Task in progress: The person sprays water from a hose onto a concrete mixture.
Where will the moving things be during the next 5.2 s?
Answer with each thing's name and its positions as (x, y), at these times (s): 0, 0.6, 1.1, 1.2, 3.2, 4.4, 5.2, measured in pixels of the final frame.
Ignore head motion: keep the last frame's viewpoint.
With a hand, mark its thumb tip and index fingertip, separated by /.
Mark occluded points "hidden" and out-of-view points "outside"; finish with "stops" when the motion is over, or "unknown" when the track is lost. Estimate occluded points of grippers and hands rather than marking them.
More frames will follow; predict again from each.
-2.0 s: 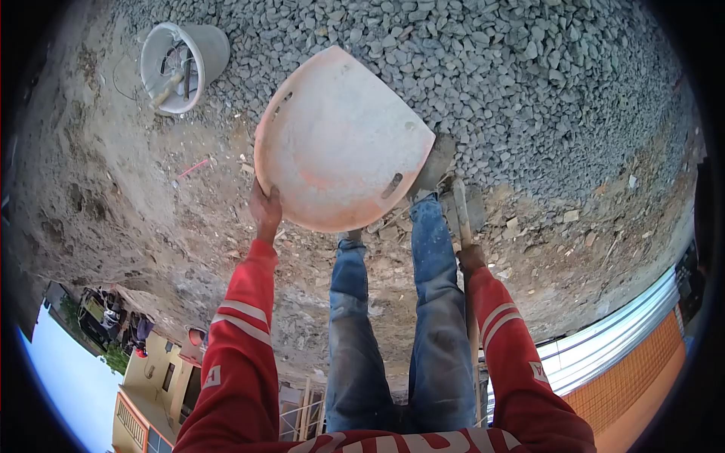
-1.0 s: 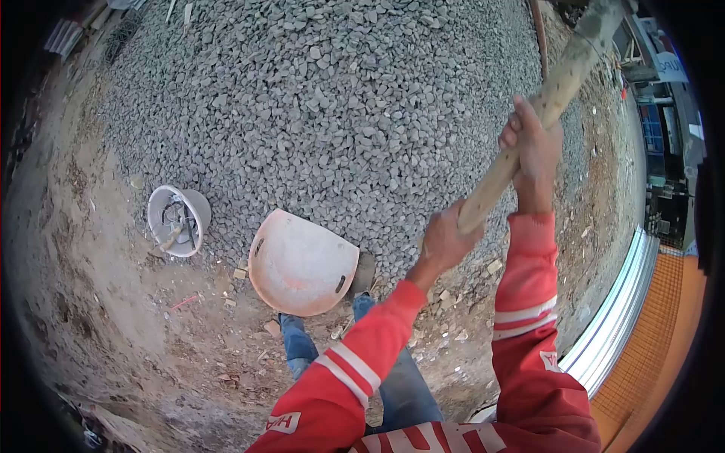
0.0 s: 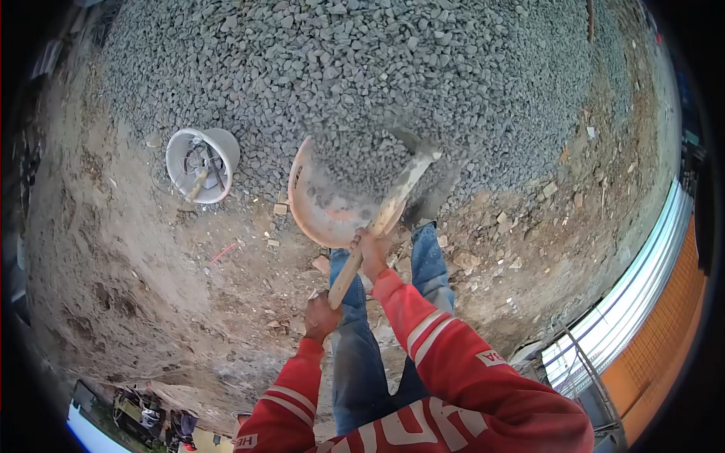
wooden-handled hoe: (387, 213) (525, 125) (424, 198) (417, 206) hidden hidden hidden
left hand: (338, 304)/(330, 297) (464, 182)/(460, 168) (365, 265)/(359, 252) (357, 279)/(350, 266) (307, 415)/(313, 411) (249, 418)/(252, 417) (216, 427)/(217, 425)
right hand: (358, 229)/(360, 231) (523, 105)/(523, 107) (409, 190)/(408, 194) (398, 203)/(397, 207) (224, 373)/(224, 371) (173, 416)/(172, 414) (178, 418)/(177, 418)

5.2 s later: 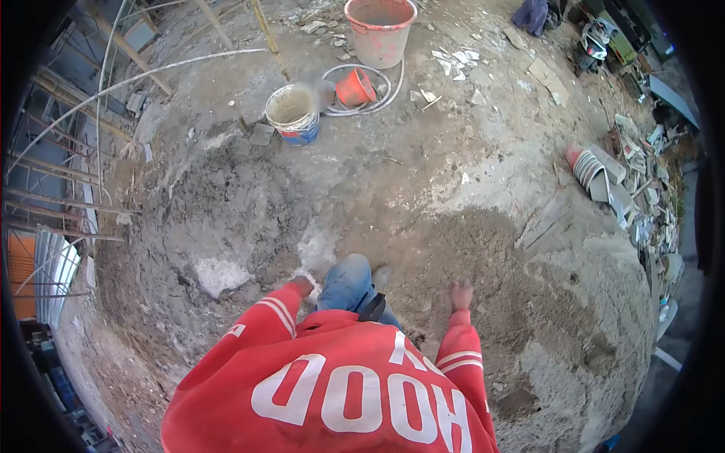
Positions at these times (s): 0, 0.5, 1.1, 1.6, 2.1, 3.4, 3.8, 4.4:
small red bucket: (355, 88) (355, 88) (356, 82) (342, 51) (362, 6) (366, 21) hidden hidden
hose with blue and red nozzle: (325, 110) (325, 110) (325, 110) (325, 110) (325, 110) (344, 109) (329, 110) (278, 330)
left hand: (314, 285)/(310, 289) (331, 240)/(331, 243) (368, 81)/(354, 78) (342, 47)/(331, 49) (369, 38)/(361, 41) (511, 149)/(512, 154) (510, 180)/(511, 180) (275, 312)/(281, 308)
right hand: (453, 284)/(454, 285) (472, 193)/(472, 195) (450, 122)/(449, 125) (426, 99)/(426, 102) (395, 93)/(394, 93) (380, 85)/(376, 84) (370, 79)/(369, 75) (302, 244)/(300, 230)

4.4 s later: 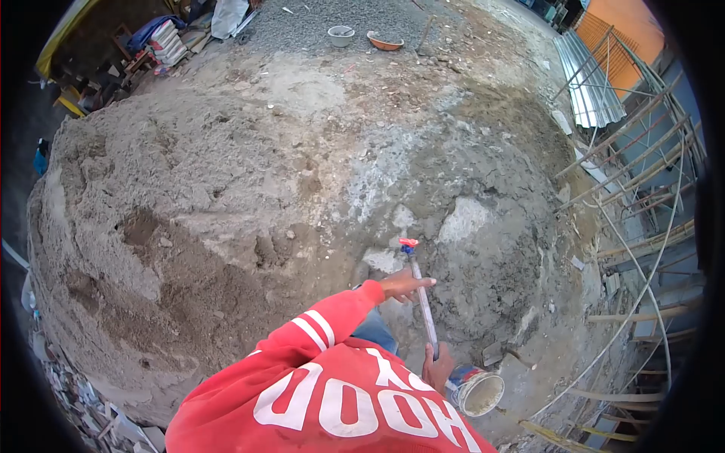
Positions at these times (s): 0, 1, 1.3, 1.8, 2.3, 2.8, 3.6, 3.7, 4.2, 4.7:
hose with blue and red nozzle: (409, 247) (440, 69) (442, 45) (426, 28) (425, 17) (409, 14) (412, 32) (416, 33) stops
left hand: (427, 280)/(419, 278) (421, 45)/(415, 50) (417, 19)/(414, 25) (413, 10)/(414, 15) outside/(413, 4) outside/(401, 4) (408, 23)/(405, 27) (411, 24)/(407, 29) (412, 20)/(412, 27) (412, 33)/(413, 39)
right hand: (431, 346)/(437, 354) (401, 113)/(409, 119) (392, 82)/(396, 86) outside/(420, 4) outside outside (407, 16)/(416, 21) (410, 16)/(419, 21) (417, 14)/(418, 20) (419, 8)/(423, 14)

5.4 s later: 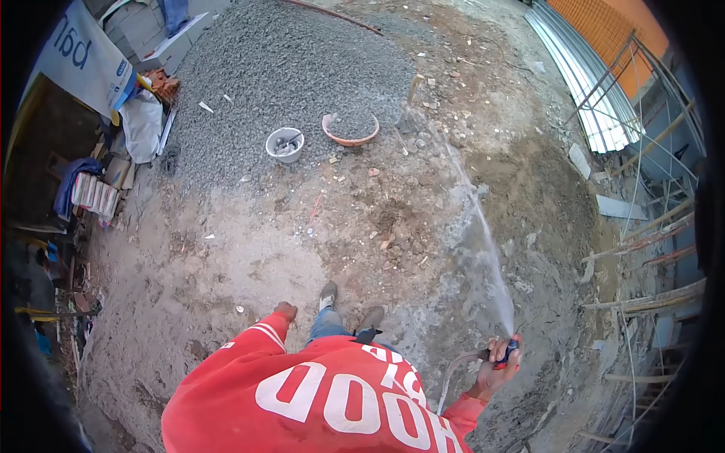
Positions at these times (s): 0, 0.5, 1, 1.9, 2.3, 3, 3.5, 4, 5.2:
hose with blue and red nozzle: (507, 351) (512, 363) (513, 365) (515, 361) (520, 361) (512, 357) (511, 357) (499, 348) (447, 319)
left hand: (297, 307)/(295, 310) (336, 297)/(334, 296) (322, 299)/(319, 299) (328, 301)/(324, 301) (328, 300)/(325, 302) (325, 301)/(322, 300) (325, 301)/(322, 301) (325, 302)/(323, 302) (305, 304)/(304, 305)
right hand: (518, 350)/(514, 337) (529, 362)/(524, 350) (527, 365)/(523, 352) (532, 356)/(526, 349) (535, 358)/(533, 345) (527, 357)/(524, 345) (524, 357)/(521, 346) (512, 347)/(509, 337) (449, 312)/(449, 309)

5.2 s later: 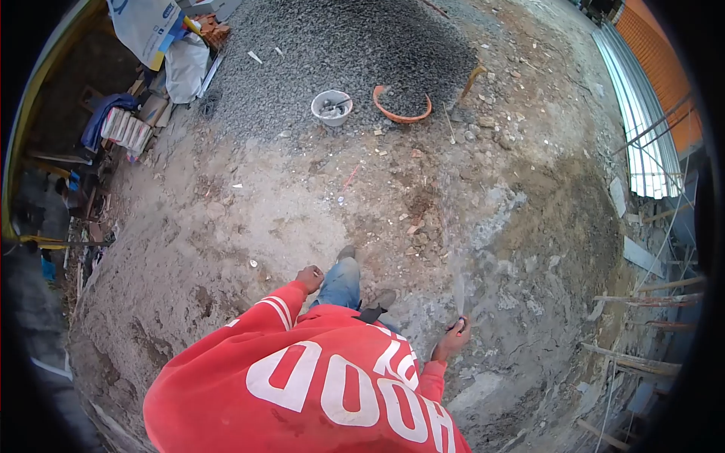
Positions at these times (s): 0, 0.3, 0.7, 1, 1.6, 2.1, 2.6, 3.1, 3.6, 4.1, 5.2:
white bucket with tools: (332, 108) (332, 108) (332, 108) (332, 108) (311, 132) (256, 250) (241, 258) (243, 222) stops
hose with blue and red nozzle: (459, 325) (434, 297) (397, 255) (388, 248) (394, 260) (387, 290) (369, 295) (340, 273) (336, 323) (356, 417) outside
left hand: (321, 276)/(320, 276) (302, 261)/(299, 263) (316, 145)/(317, 137) (319, 108)/(328, 101) (288, 137)/(288, 137) (243, 251)/(240, 251) (230, 266)/(227, 265) (240, 238)/(237, 229) (303, 273)/(308, 274) (396, 339)/(406, 343) (283, 317)/(282, 319)
right hand: (463, 320)/(463, 315) (432, 293)/(436, 289) (397, 254)/(399, 252) (388, 246)/(389, 245) (391, 256)/(394, 258) (384, 287)/(387, 285) (366, 292)/(369, 292) (343, 265)/(349, 266) (343, 321)/(350, 315) (365, 419)/(367, 410) outside

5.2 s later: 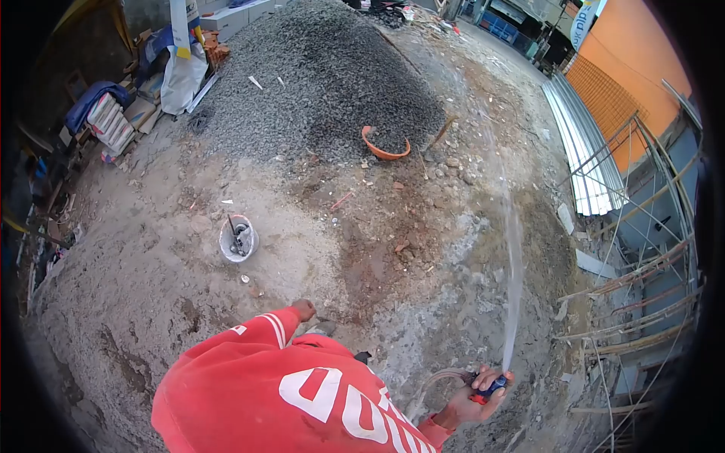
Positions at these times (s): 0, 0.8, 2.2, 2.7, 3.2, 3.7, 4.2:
hose with blue and red nozzle: (491, 387) (441, 370) (482, 362) (490, 371) (475, 367) (461, 363) (449, 343)
left hand: (313, 311)/(311, 315) (315, 312)/(313, 313) (322, 322)/(318, 322) (327, 321)/(322, 322) (328, 321)/(323, 322) (329, 322)/(326, 321) (432, 360)/(446, 341)
right hand: (507, 389)/(507, 374) (456, 368)/(451, 356) (497, 362)/(495, 347) (505, 373)/(507, 358) (487, 369)/(488, 357) (472, 364)/(474, 352) (458, 338)/(460, 330)

